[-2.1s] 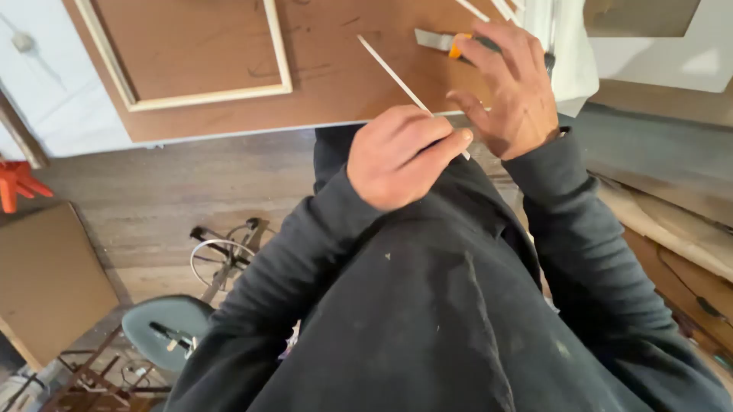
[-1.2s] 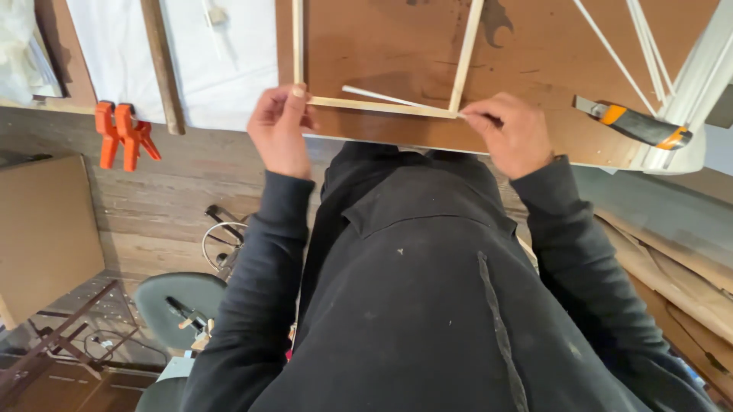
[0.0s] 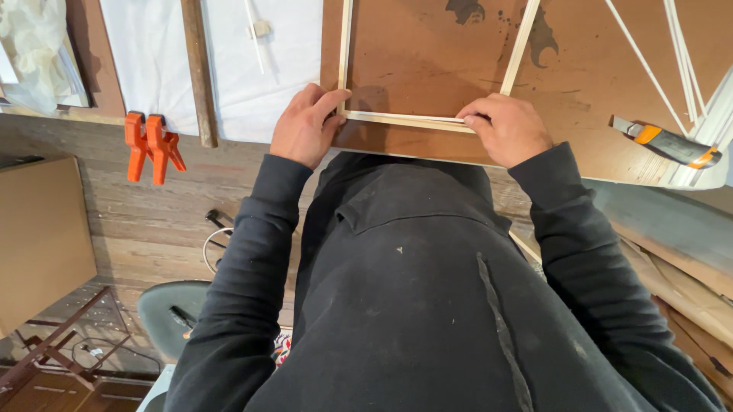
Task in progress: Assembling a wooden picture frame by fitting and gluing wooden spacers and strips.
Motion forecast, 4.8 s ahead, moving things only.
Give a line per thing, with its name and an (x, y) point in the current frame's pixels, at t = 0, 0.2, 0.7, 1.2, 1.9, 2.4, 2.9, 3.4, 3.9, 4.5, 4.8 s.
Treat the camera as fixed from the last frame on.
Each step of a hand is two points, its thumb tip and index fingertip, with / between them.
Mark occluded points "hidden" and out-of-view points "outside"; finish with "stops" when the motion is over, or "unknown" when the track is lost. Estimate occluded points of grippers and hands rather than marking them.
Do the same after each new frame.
thin white spacer strip: (417, 117) (414, 117) (419, 120) (434, 115) (424, 111) (420, 111) (417, 112) (415, 115) (514, 62) (425, 96) (419, 115)
left hand: (338, 119)/(345, 94) (337, 118)/(349, 105) (341, 118)/(350, 111) (437, 119)/(445, 106) (481, 123)/(488, 118) (477, 120)/(481, 116) (474, 122)/(478, 120) (475, 124)/(475, 121) (515, 31)/(528, 11) (318, 63)/(326, 51) (333, 78)/(324, 53)
right hand: (469, 117)/(465, 116) (463, 119)/(459, 119) (482, 109)/(480, 102) (504, 136)/(499, 114) (507, 125)/(504, 106) (507, 125)/(500, 107) (505, 127)/(498, 107) (507, 130)/(498, 108) (527, 96)/(499, 83) (472, 108)/(470, 105) (455, 116)/(451, 114)

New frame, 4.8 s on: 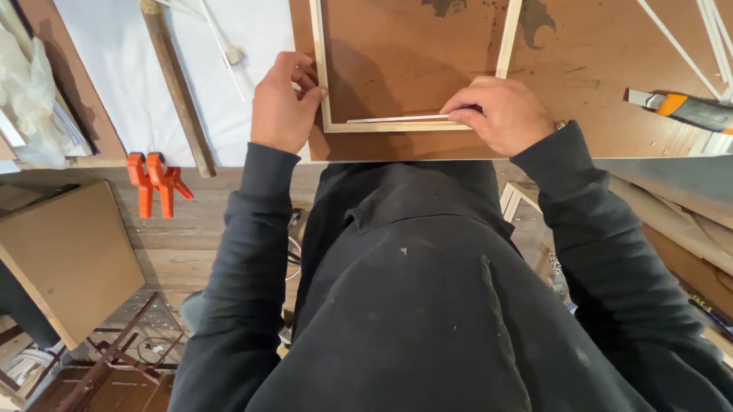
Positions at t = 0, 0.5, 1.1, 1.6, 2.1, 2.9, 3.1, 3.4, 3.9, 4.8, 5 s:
light wooden picture frame: (412, 51) (412, 51) (412, 51) (412, 51) (412, 51) (412, 51) (412, 51) (412, 51) (412, 48) (370, 202) (351, 221)
thin white spacer strip: (415, 117) (407, 120) (405, 121) (404, 121) (403, 120) (409, 116) (410, 116) (409, 116) (409, 114) (424, 102) (414, 107)
thin white spacer strip: hidden hidden hidden hidden hidden hidden hidden hidden hidden (497, 272) (453, 261)
thin white spacer strip: hidden hidden hidden hidden hidden hidden hidden hidden hidden (300, 272) (301, 178)
left hand: (320, 90)/(306, 66) (321, 88)/(312, 65) (322, 95)/(315, 72) (328, 129)/(331, 122) (329, 127)/(331, 122) (331, 123)/(330, 119) (330, 124)/(331, 119) (328, 127)/(322, 100) (330, 123)/(322, 83) (327, 90)/(306, 70) (317, 86)/(288, 69)
right hand: (453, 113)/(449, 111) (434, 117)/(430, 115) (431, 120)/(425, 118) (428, 118)/(424, 116) (445, 116)/(437, 115) (491, 123)/(486, 114) (490, 122)/(487, 113) (490, 120)/(486, 110) (488, 111)/(509, 93) (520, 118)/(543, 114) (507, 144)/(531, 146)

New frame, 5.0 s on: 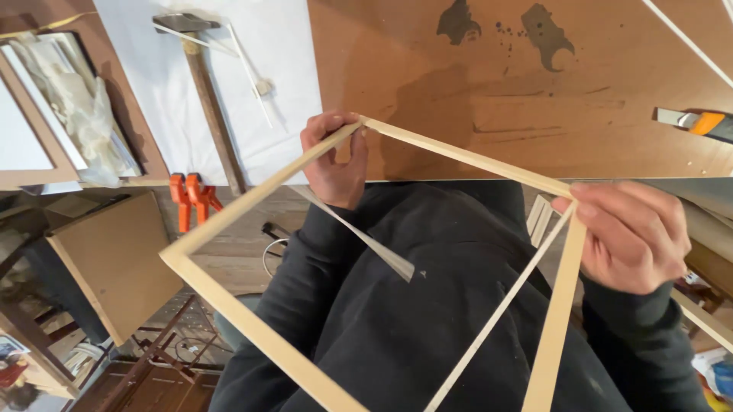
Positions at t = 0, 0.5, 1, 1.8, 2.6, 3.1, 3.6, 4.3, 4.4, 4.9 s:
light wooden picture frame: (395, 263) (399, 272) (465, 66) (472, 68) (475, 69) (473, 74) (476, 71) (479, 72) (480, 72) (485, 66)
thin white spacer strip: (460, 158) (462, 160) (455, 139) (468, 141) (465, 144) (464, 144) (463, 147) (459, 150) (458, 151) (448, 166)
thin white spacer strip: (499, 309) (475, 191) (458, 107) (462, 96) (511, 66) stops
thin white spacer strip: (353, 230) (259, 165) stops
left hand: (362, 131)/(338, 119) (359, 129)/(337, 119) (366, 131)/(360, 105) (394, 156)/(394, 149) (394, 152)/(394, 143) (394, 149)/(388, 149) (393, 151)/(385, 149) (395, 156)/(389, 144) (393, 155)/(388, 149) (405, 168)/(403, 153)
right hand: (557, 198)/(584, 206) (559, 202)/(584, 216) (539, 130)/(560, 120) (507, 117)/(514, 110) (485, 146)/(490, 135) (484, 144)/(491, 137) (475, 149)/(490, 141) (478, 149)/(490, 142) (475, 149)/(488, 141) (478, 172)/(491, 162)

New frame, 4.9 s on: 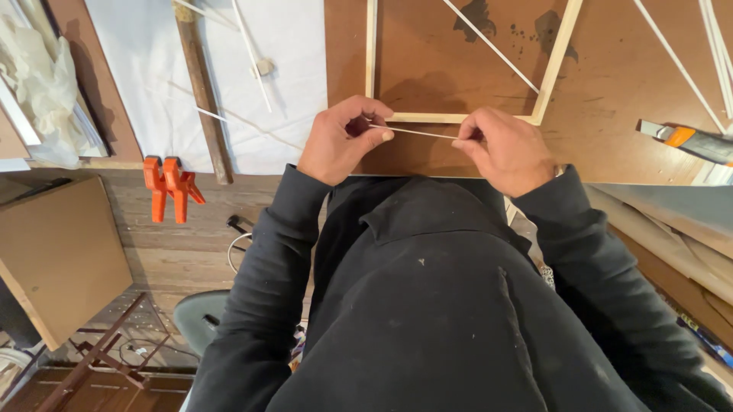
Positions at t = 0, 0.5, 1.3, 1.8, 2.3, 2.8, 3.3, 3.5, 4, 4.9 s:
thin white spacer strip: (429, 135) (422, 120) (444, 135) (443, 131) (443, 129) (469, 100) (460, 129) (466, 135) (470, 143) (470, 143)
thin white spacer strip: (488, 42) (488, 42) (488, 42) (488, 42) (488, 42) (488, 42) (488, 42) (488, 42) (493, 31) (543, 55)
left hand: (388, 134)/(386, 119) (346, 106)/(348, 103) (376, 134)/(376, 130) (374, 131)/(374, 125) (374, 130)/(374, 124) (350, 113)/(345, 103) (358, 103)/(356, 94) (375, 79)/(377, 70) (319, 86)/(317, 80) (436, 120)/(444, 98)
right hand: (457, 143)/(470, 134) (499, 134)/(496, 131) (512, 146)/(511, 137) (517, 145)/(515, 131) (516, 143)/(513, 126) (555, 105)/(551, 97) (539, 128)/(536, 120) (537, 135)/(535, 129) (528, 94)/(545, 86) (536, 71)/(530, 76)

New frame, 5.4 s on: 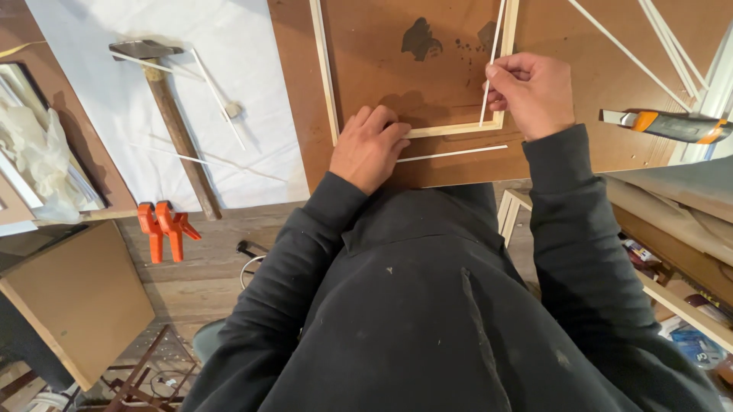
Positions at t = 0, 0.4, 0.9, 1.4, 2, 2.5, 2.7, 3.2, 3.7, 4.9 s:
light wooden picture frame: (412, 55) (412, 55) (412, 55) (412, 55) (412, 55) (426, 62) (419, 63) (402, 71) (421, 66) (420, 62)
thin white spacer strip: (212, 162) (212, 162) (212, 162) (212, 162) (212, 162) (212, 162) (212, 162) (212, 162) (212, 162) (234, 170)
left hand: (403, 142)/(406, 132) (484, 46)/(481, 38) (494, 37)/(489, 38) (501, 36)/(498, 36) (498, 57)/(502, 37) (454, 56)/(448, 32) (363, 72)/(340, 43) (323, 97)/(309, 69) (332, 91)/(319, 66) (221, 180)/(228, 178)
right hand: (492, 68)/(489, 70) (495, 65)/(500, 64) (516, 83)/(521, 72) (509, 101)/(517, 83) (507, 94)/(524, 82) (508, 94)/(526, 84) (505, 95)/(524, 84) (489, 102)/(506, 92) (506, 93)/(522, 85) (508, 96)/(530, 85)

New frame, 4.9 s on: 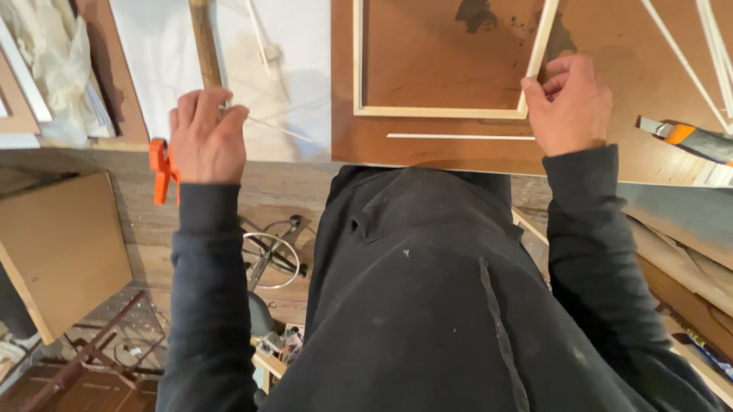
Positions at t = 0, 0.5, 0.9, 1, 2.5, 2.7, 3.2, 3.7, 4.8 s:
light wooden picture frame: (447, 44) (444, 10) stops
thin white spacer strip: (246, 118) (407, 59) (445, 4) outside hidden hidden outside outside outside
left hand: (235, 116)/(242, 116) (427, 47)/(434, 41) outside outside outside outside outside outside unknown
right hand: (529, 82)/(553, 74) (502, 56)/(500, 52) (546, 11)/(538, 16) outside outside outside outside outside outside

